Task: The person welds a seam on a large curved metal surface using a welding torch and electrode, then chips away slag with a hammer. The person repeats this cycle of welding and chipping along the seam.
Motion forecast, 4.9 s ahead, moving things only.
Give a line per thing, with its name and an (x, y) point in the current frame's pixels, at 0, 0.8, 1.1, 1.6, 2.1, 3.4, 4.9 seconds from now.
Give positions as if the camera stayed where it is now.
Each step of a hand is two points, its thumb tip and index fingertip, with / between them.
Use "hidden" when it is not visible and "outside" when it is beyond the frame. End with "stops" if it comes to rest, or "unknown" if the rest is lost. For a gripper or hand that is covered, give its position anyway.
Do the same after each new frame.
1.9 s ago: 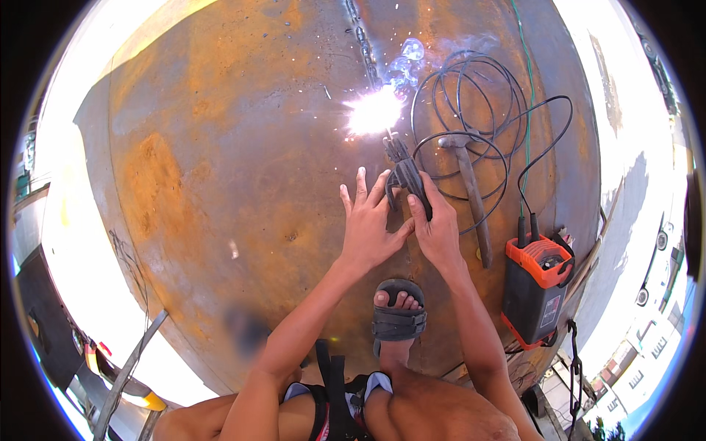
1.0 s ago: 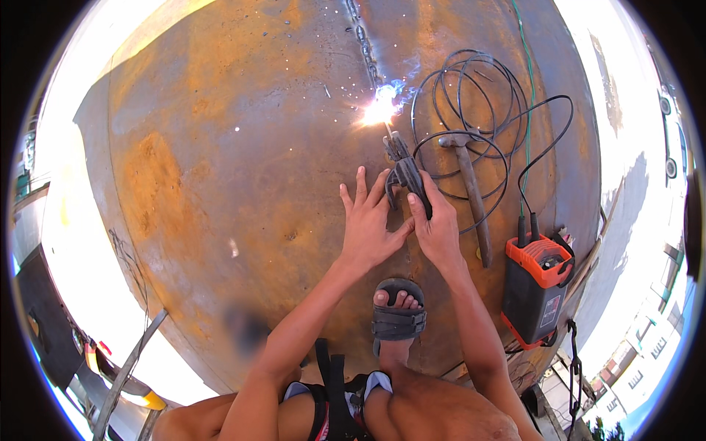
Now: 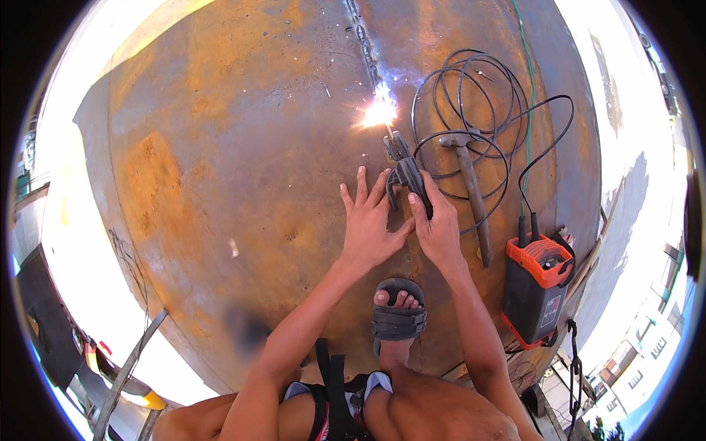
black electrode holder with welding rod: (407, 173) (407, 173) (408, 172) (408, 172) (401, 181) (234, 301) (77, 352)
ball-peen hammer: (472, 191) (472, 191) (472, 191) (472, 191) (472, 191) (473, 178) (390, 282)
left hand: (412, 220)/(394, 188) (410, 220)/(396, 184) (412, 220)/(395, 188) (411, 220)/(395, 186) (405, 225)/(394, 190) (242, 295)/(228, 287) (88, 357)/(60, 324)
right hand: (412, 196)/(421, 172) (412, 196)/(422, 172) (412, 196)/(422, 171) (412, 195)/(422, 172) (404, 203)/(417, 171) (464, 217)/(476, 208) (412, 314)/(414, 291)

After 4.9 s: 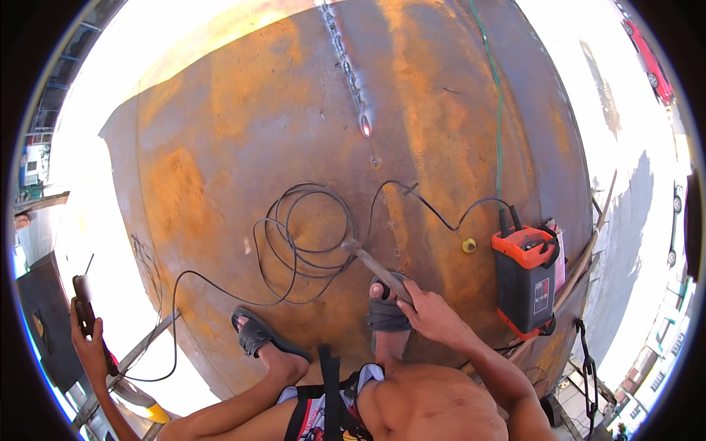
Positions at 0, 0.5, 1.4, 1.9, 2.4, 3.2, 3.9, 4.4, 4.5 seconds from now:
black electrode holder with welding rod: (88, 318) (104, 338) (119, 351) (122, 344) (125, 341) stops
ball-peen hammer: (377, 269) (483, 129) (413, 146) (413, 151) (397, 151) (389, 156) (395, 151) (393, 153) (402, 149)
left hand: (98, 324)/(77, 291) (125, 362)/(98, 316) (122, 353)/(105, 316) (116, 340)/(108, 318) (121, 336)/(112, 318) (130, 339)/(117, 323) stops
right hand: (401, 303)/(403, 284) (484, 178)/(472, 181) (406, 181)/(407, 188) (405, 175)/(407, 188) (398, 176)/(402, 189) (395, 182)/(405, 191) (400, 175)/(410, 188) stops

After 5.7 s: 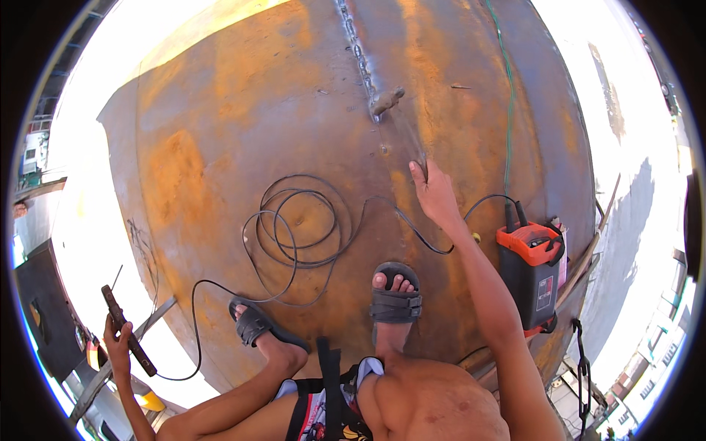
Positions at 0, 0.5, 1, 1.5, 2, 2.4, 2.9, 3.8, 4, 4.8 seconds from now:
black electrode holder with welding rod: (125, 331) (126, 328) (127, 325) (128, 329) (127, 328) (128, 322) (120, 295) (120, 294) (119, 290) (119, 337)
ball-peen hammer: (408, 139) (416, 139) (411, 140) (404, 123) (420, 119) (404, 128) (420, 123) (400, 112) (419, 108) (424, 105)
left hand: (127, 323)/(116, 310) (128, 322)/(116, 309) (129, 321)/(117, 307) (129, 322)/(119, 308) (130, 321)/(118, 308) (131, 313)/(118, 299) (122, 288)/(112, 271) (123, 285)/(118, 273) (122, 282)/(115, 269) (122, 331)/(110, 313)
right hand: (414, 159)/(424, 175) (415, 159)/(421, 175) (410, 156)/(416, 173) (400, 142)/(409, 160) (414, 143)/(419, 161) (410, 145)/(414, 167) (431, 156)/(435, 175) (417, 153)/(422, 173) (420, 148)/(419, 171) (419, 111)/(414, 129)

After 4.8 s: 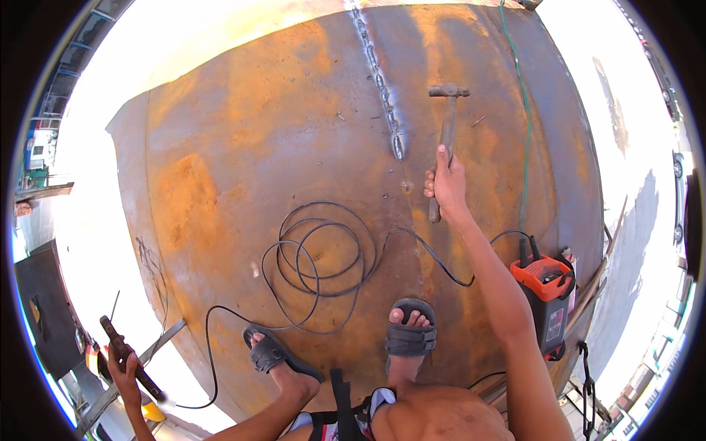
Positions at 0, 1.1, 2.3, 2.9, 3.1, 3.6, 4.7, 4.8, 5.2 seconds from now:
black electrode holder with welding rod: (128, 359) (136, 378) (235, 319) (376, 404) (439, 431) outside (439, 291) (418, 286) (381, 297)
ball-peen hammer: (446, 141) (404, 144) (512, 189) (512, 201) stops
left hand: (132, 354)/(118, 335) (138, 372)/(122, 353) (235, 307)/(233, 292) (397, 419)/(379, 388) outside/(444, 431) (377, 245)/(344, 197) (426, 315)/(424, 296) (417, 309)/(412, 300) (388, 300)/(393, 298)
right hand: (440, 147)/(434, 164) (409, 153)/(415, 170) (498, 194)/(504, 199) outside/(476, 429) outside/(466, 435) outside (436, 333)/(465, 314) (409, 331)/(437, 307) (403, 351)/(407, 320)

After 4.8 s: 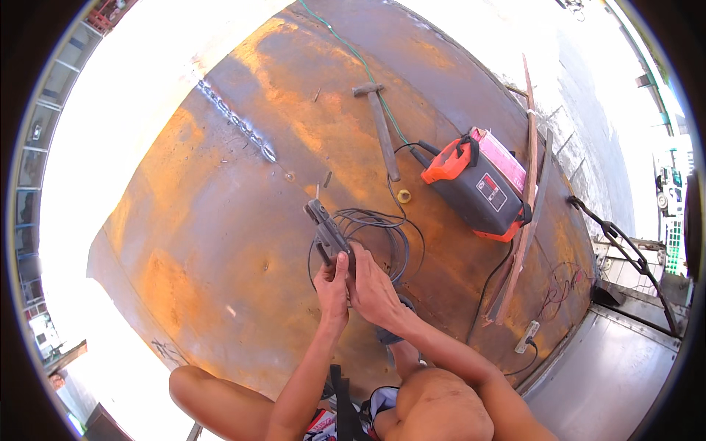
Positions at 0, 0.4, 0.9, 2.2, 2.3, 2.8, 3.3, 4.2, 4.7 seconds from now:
black electrode holder with welding rod: (332, 236) (308, 260) (305, 258) (288, 245) (295, 246) (322, 250) (373, 252) (408, 269) (370, 284)
ball-peen hammer: (381, 129) (381, 129) (382, 118) (320, 299) stops
orange and black welding machine: (474, 187) (474, 187) (474, 187) (471, 157) (470, 145) (421, 87) (474, 75) (470, 81) (470, 81)
coiled black welding cable: (373, 245) (373, 245) (373, 245) (373, 245) (373, 245) (373, 245) (373, 245) (442, 228) (420, 241)
left hand: (344, 254)/(346, 252) (317, 260)/(326, 258) (318, 257)/(322, 253) (293, 246)/(303, 243) (300, 248)/(310, 243) (324, 251)/(334, 247) (382, 254)/(391, 251) (422, 267)/(426, 265) (394, 286)/(389, 280)
right hand: (348, 275)/(354, 242) (348, 292)/(335, 265) (388, 137)/(393, 133) (478, 193)/(493, 146) (477, 176)/(491, 131) (433, 105)/(431, 59) (497, 91)/(483, 44) (432, 215)/(430, 198) (449, 194)/(437, 185)

